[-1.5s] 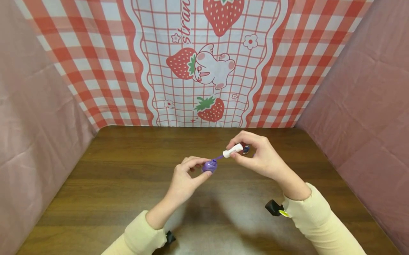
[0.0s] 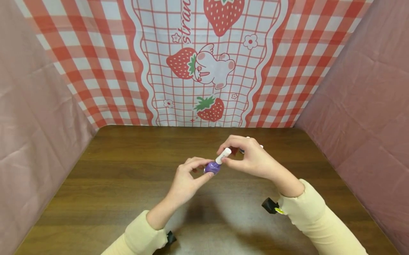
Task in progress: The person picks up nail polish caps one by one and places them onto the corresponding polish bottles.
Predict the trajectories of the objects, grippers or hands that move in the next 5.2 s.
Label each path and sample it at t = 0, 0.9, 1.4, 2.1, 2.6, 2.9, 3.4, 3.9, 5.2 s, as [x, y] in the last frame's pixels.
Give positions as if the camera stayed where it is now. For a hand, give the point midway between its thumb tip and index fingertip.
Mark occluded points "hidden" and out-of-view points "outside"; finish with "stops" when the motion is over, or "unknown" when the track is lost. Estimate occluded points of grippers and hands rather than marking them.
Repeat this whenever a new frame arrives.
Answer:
right hand: [224, 157] [221, 153] [221, 153] [221, 154] [218, 151] [220, 147] [221, 150] [221, 150] [218, 149]

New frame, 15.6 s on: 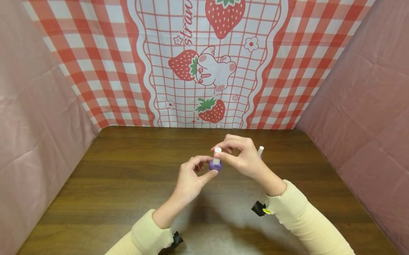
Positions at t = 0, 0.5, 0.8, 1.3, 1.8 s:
purple nail polish bottle: [216, 166] [218, 165] [229, 163] [255, 158] [266, 161]
white nail polish brush cap: [217, 156] [221, 154] [233, 151] [260, 147] [272, 151]
left hand: [220, 165] [219, 161] [210, 158] [191, 161] [173, 170]
right hand: [218, 153] [221, 151] [234, 147] [261, 144] [273, 147]

